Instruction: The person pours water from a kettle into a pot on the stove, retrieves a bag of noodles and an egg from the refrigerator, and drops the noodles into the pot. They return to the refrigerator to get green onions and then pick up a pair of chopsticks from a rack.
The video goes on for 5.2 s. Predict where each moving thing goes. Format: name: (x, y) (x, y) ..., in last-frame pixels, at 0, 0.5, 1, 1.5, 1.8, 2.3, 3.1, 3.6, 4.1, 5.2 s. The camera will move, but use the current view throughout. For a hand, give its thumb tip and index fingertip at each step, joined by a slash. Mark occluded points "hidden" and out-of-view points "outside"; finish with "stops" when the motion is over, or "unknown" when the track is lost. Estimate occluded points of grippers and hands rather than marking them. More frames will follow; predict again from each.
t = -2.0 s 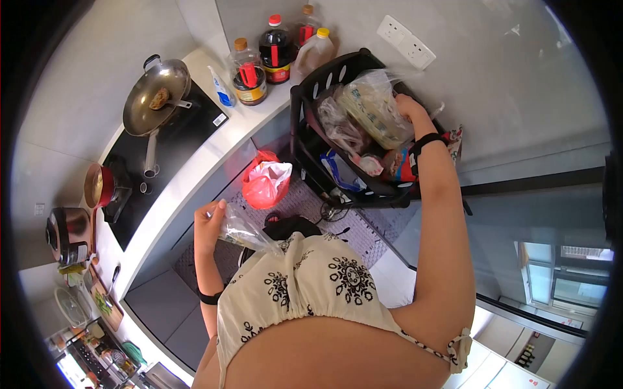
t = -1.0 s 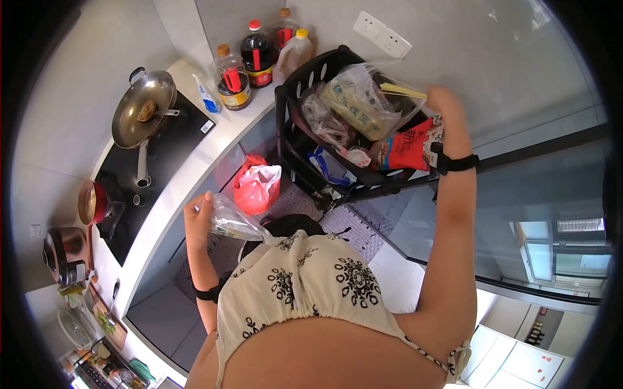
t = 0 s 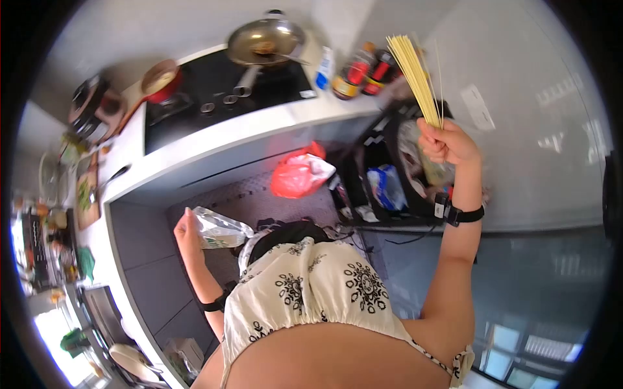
bunch of dry yellow noodles: (417, 85) (137, 100) (130, 77) (142, 84) (144, 88) (144, 88) hidden hidden hidden hidden
clear noodle bag with green lettering: (220, 230) (142, 274) (125, 268) (113, 246) (108, 245) (96, 211) (267, 329) outside outside outside
left hand: (188, 209)/(198, 224) (117, 265)/(128, 274) (106, 270)/(115, 275) (96, 250)/(105, 254) (91, 247)/(99, 253) (79, 206)/(88, 211) (275, 286)/(262, 300) (396, 381)/(391, 377) outside outside
right hand: (430, 125)/(438, 138) (193, 105)/(209, 110) (156, 66)/(160, 74) (163, 74)/(166, 75) (163, 71)/(163, 68) (102, 148)/(104, 143) (265, 352)/(289, 345) outside outside outside

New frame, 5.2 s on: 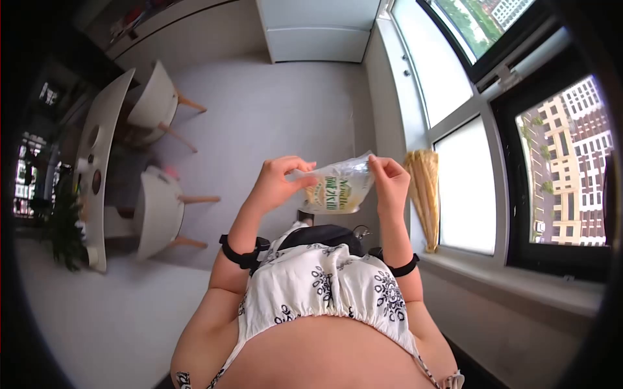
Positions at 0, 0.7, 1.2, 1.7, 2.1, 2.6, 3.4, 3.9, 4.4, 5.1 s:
clear noodle bag with green lettering: (337, 188) (332, 27) outside outside outside outside outside outside outside outside
left hand: (315, 181)/(307, 175) (322, 13)/(318, 13) outside outside outside outside outside outside outside outside
right hand: (370, 158)/(370, 161) (343, 15)/(347, 18) outside outside outside outside outside outside outside outside

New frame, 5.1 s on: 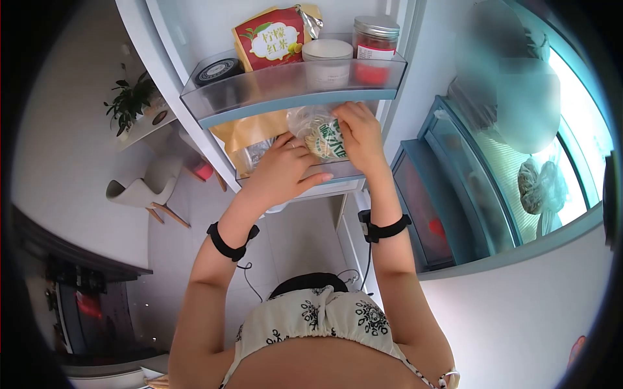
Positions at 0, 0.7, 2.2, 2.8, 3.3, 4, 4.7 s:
clear noodle bag with green lettering: (322, 133) (337, 142) stops
left refrigerator door: (277, 19) (277, 19) (277, 19) (277, 19) (277, 19) (277, 19) outside
translucent crisper drawer with green beans: (423, 219) (423, 219) (409, 214) (430, 215) (417, 210) stops
left hand: (326, 179)/(315, 168) (324, 132)/(326, 122) (330, 164)/(335, 131) (324, 163)/(328, 127) (322, 168)/(334, 131) (208, 130)/(198, 111) (225, 140)/(231, 120)
right hand: (344, 124)/(336, 116) (350, 141)/(354, 128) (397, 234)/(399, 234) (419, 229)/(418, 228) (390, 310)/(383, 305) (399, 300)/(402, 298) (348, 387)/(358, 384)

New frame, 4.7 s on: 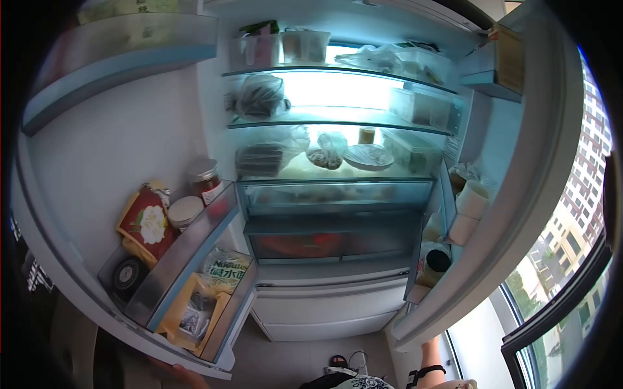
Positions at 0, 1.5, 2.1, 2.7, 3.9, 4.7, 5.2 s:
left refrigerator door: (112, 175) (121, 160) (151, 159) (138, 156) (170, 167) stops
right refrigerator door with colorful magnets: (511, 175) (538, 185) (539, 186) (539, 185) (534, 187) stops
left hand: (170, 365)/(147, 350) outside outside outside (328, 378)/(283, 352) (401, 189)/(399, 181) (413, 158)/(414, 145)
right hand: (433, 317)/(431, 311) (478, 331)/(472, 328) (478, 332)/(473, 327) (477, 331)/(472, 326) (410, 364)/(407, 362) (425, 191)/(429, 183) (426, 156)/(434, 155)

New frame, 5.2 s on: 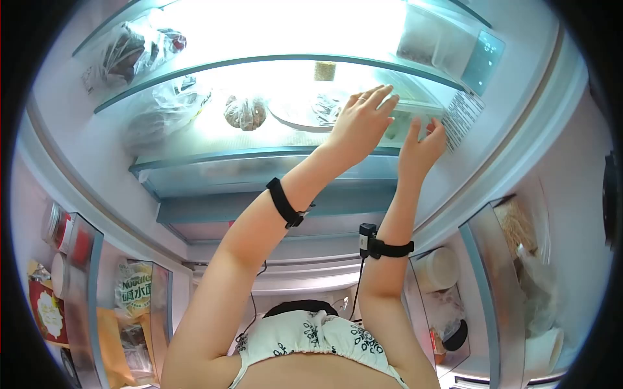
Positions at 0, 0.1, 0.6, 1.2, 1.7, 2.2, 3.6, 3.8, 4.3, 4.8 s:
clear plastic green onion container: (407, 119) (405, 117) (414, 144) (413, 151) (409, 154) (407, 155) (405, 156) (404, 150) (397, 150) (397, 150)
clear plastic container lid: (406, 95) (404, 94) (416, 110) (417, 115) (417, 116) (415, 117) (430, 100) (427, 82) (435, 87) (425, 83)
left hand: (391, 119)/(396, 96) (390, 117)/(395, 94) (398, 137)/(413, 117) (393, 145)/(409, 125) (399, 139)/(407, 120) (396, 143)/(401, 120) (384, 98)/(427, 92) (413, 88)/(425, 77) (409, 89)/(416, 71) (415, 86)/(423, 67)
right hand: (418, 118)/(432, 118) (413, 111)/(426, 116) (425, 140)/(437, 150) (423, 149)/(455, 153) (425, 149)/(447, 150) (420, 150)/(438, 148) (411, 159)/(451, 161) (410, 159)/(450, 157) (425, 158)/(458, 159) (430, 130)/(435, 141)

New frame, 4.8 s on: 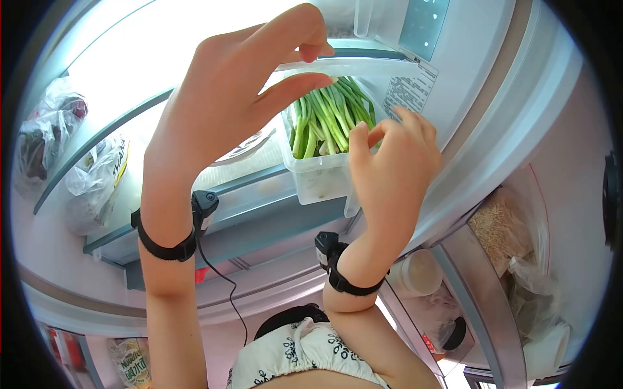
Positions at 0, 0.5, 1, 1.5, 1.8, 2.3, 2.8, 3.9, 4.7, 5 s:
right refrigerator door with colorful magnets: (560, 199) (560, 199) (560, 199) (560, 199) (560, 199) (560, 199) (560, 199) (560, 199) (563, 225) (558, 202)
clear plastic green onion container: (332, 159) (332, 159) (332, 159) (332, 159) (332, 159) (333, 166) (330, 127) (321, 98) (330, 102) (330, 102)
clear plastic container lid: (350, 64) (348, 71) (337, 88) (323, 119) (338, 135) (350, 148) (336, 98) (327, 80) (324, 73) (324, 73)
single green onion: hidden (348, 111) (364, 129) (399, 228) (454, 298) (486, 354) (484, 364) (473, 373) outside outside
left hand: (328, 80)/(333, 47) (335, 79)/(336, 47) (326, 103)/(329, 74) (331, 129)/(333, 96) (320, 154)/(329, 128) (330, 172)/(353, 151) (327, 123)/(349, 101) (367, 100)/(368, 97) (398, 155)/(399, 122) (484, 366)/(506, 349)
right hand: (371, 128)/(381, 140) (360, 125)/(373, 132) (379, 150)/(383, 150) (450, 347)/(449, 313) outside unknown

